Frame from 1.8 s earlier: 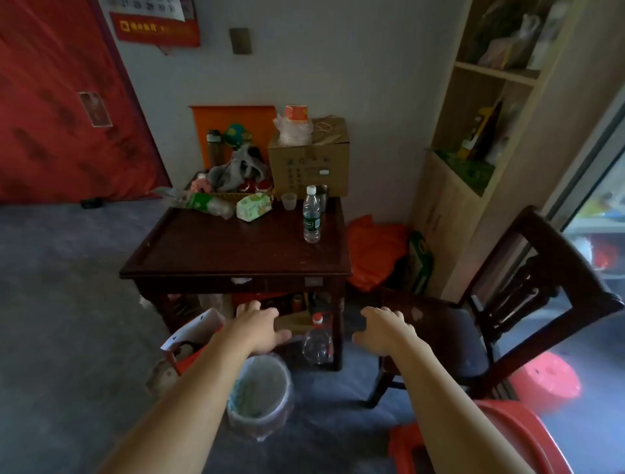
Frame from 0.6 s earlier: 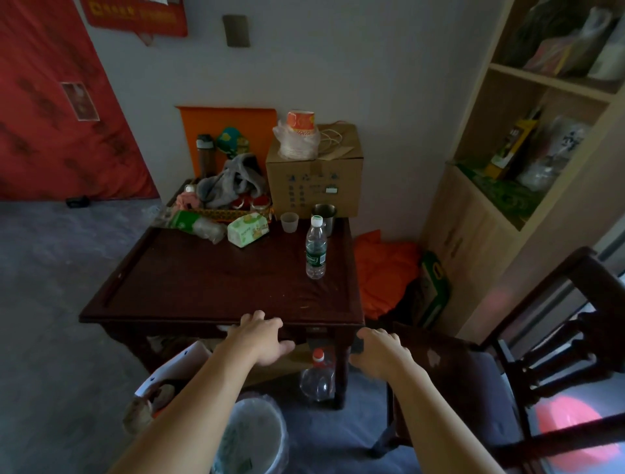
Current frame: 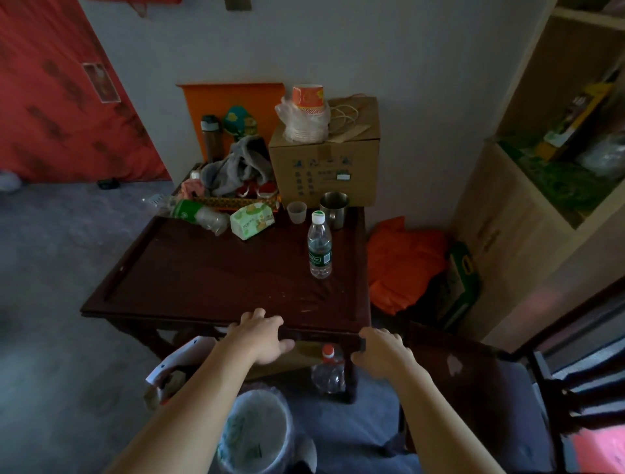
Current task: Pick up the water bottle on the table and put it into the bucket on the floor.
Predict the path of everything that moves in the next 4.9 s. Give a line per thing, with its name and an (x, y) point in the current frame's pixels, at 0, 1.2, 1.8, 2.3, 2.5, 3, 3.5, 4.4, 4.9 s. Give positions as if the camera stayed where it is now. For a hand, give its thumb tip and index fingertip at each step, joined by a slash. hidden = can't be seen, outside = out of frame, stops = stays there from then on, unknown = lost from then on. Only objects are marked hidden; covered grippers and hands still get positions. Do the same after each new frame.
small clear water bottle with green label: (319, 246) (319, 246) (318, 242) (317, 237) (318, 237) (330, 261) (323, 289) (301, 344) (269, 381)
left hand: (294, 340)/(281, 319) (298, 257)/(291, 244) (312, 262)/(305, 239) (315, 256)/(309, 231) (317, 259)/(311, 232) (332, 285)/(324, 256) (319, 318)/(313, 281) (287, 387)/(290, 328) (251, 433)/(261, 360)
right hand: (352, 351)/(360, 342) (331, 264)/(343, 253) (308, 254)/(322, 239) (308, 253)/(319, 239) (309, 257)/(320, 241) (323, 286)/(332, 268) (311, 318)/(325, 297) (285, 378)/(305, 348) (255, 417)/(277, 383)

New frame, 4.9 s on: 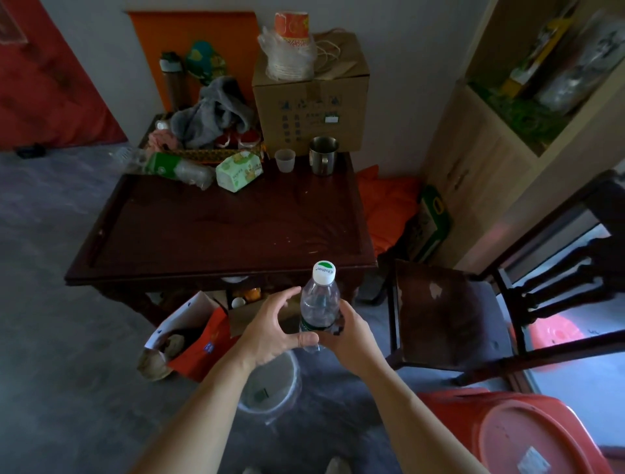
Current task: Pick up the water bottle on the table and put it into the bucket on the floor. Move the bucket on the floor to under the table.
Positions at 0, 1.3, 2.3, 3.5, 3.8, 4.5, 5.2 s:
small clear water bottle with green label: (319, 300) (256, 354) (264, 368) (260, 374) stops
left hand: (323, 337)/(302, 287) (225, 373)/(226, 342) (251, 371)/(246, 355) unknown
right hand: (308, 334)/(320, 305) (241, 376)/(258, 354) (256, 384)/(268, 375) (334, 387)/(337, 383) (330, 399)/(327, 395) (243, 465)/(255, 435) outside

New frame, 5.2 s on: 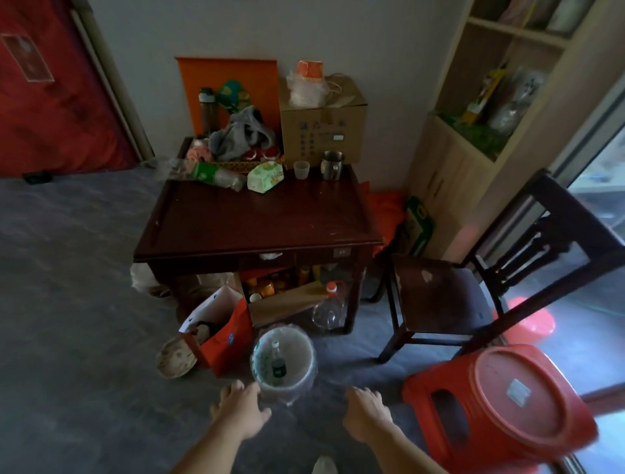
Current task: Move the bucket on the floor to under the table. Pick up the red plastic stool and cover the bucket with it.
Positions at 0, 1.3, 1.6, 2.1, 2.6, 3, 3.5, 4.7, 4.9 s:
round red plastic lid with white sticker: (519, 392) (519, 392) (519, 392) (519, 392) (519, 392) (519, 392) (515, 395) (540, 386) (533, 388)
left hand: (273, 405)/(260, 389) (386, 356)/(366, 348) (400, 356)/(380, 351) (492, 356)/(469, 354) (518, 366)/(496, 366) (496, 375)/(471, 379) (492, 380)/(465, 378) (521, 362)/(458, 366) (512, 393)/(454, 383)
right hand: (353, 413)/(346, 394) (480, 398)/(464, 388) (492, 396)/(479, 390) (577, 385)/(558, 375) (624, 411)/(611, 412) (572, 424)/(574, 432) (563, 425)/(565, 435) (598, 400)/(578, 394) (607, 411)/(573, 397)

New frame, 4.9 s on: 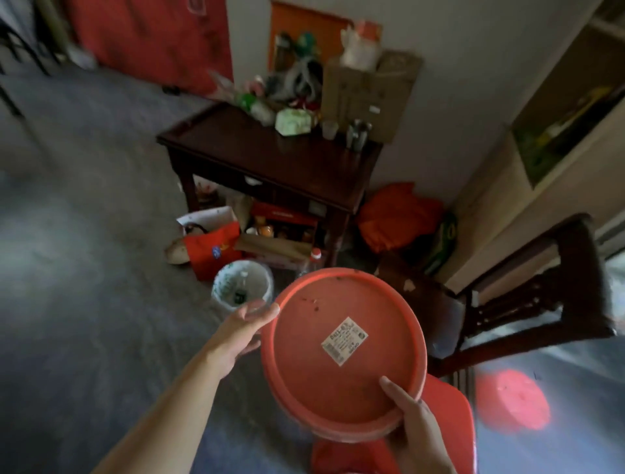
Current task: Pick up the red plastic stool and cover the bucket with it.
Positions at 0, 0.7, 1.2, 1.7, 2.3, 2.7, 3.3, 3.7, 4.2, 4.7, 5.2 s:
round red plastic lid with white sticker: (344, 350) (201, 276) (203, 209) (185, 177) (148, 180) (173, 194) (215, 227) (230, 261) (235, 273) (241, 280) (244, 285)
left hand: (280, 305)/(272, 300) (117, 234)/(151, 238) (143, 167)/(159, 176) (130, 137)/(150, 153) (111, 131)/(138, 152) (143, 150)/(163, 167) (195, 202)/(204, 208) (212, 235)/(220, 238) (218, 245)/(224, 248) (226, 254)/(228, 257) (230, 261)/(231, 263)
right hand: (372, 386)/(371, 375) (223, 301)/(244, 293) (229, 225)/(236, 222) (205, 187)/(215, 191) (161, 192)/(171, 193) (177, 202)/(193, 209) (225, 236)/(233, 235) (242, 267)/(246, 267) (242, 276)/(252, 283) (252, 288)/(258, 292) (257, 292)/(270, 290)

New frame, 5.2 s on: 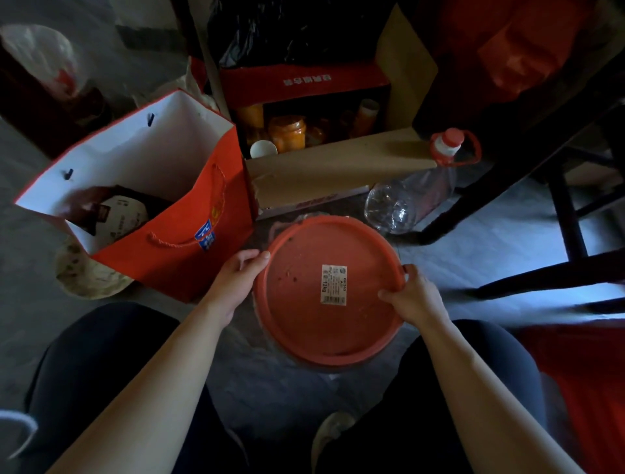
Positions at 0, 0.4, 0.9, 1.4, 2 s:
left hand: (267, 251)/(263, 250) (269, 257)/(259, 251) (270, 266)/(258, 256) (273, 262)/(259, 254) (276, 256)/(261, 252)
right hand: (379, 292)/(398, 271) (375, 299)/(389, 286) (338, 304)/(355, 243) (310, 320)/(315, 254) (313, 318)/(313, 255)

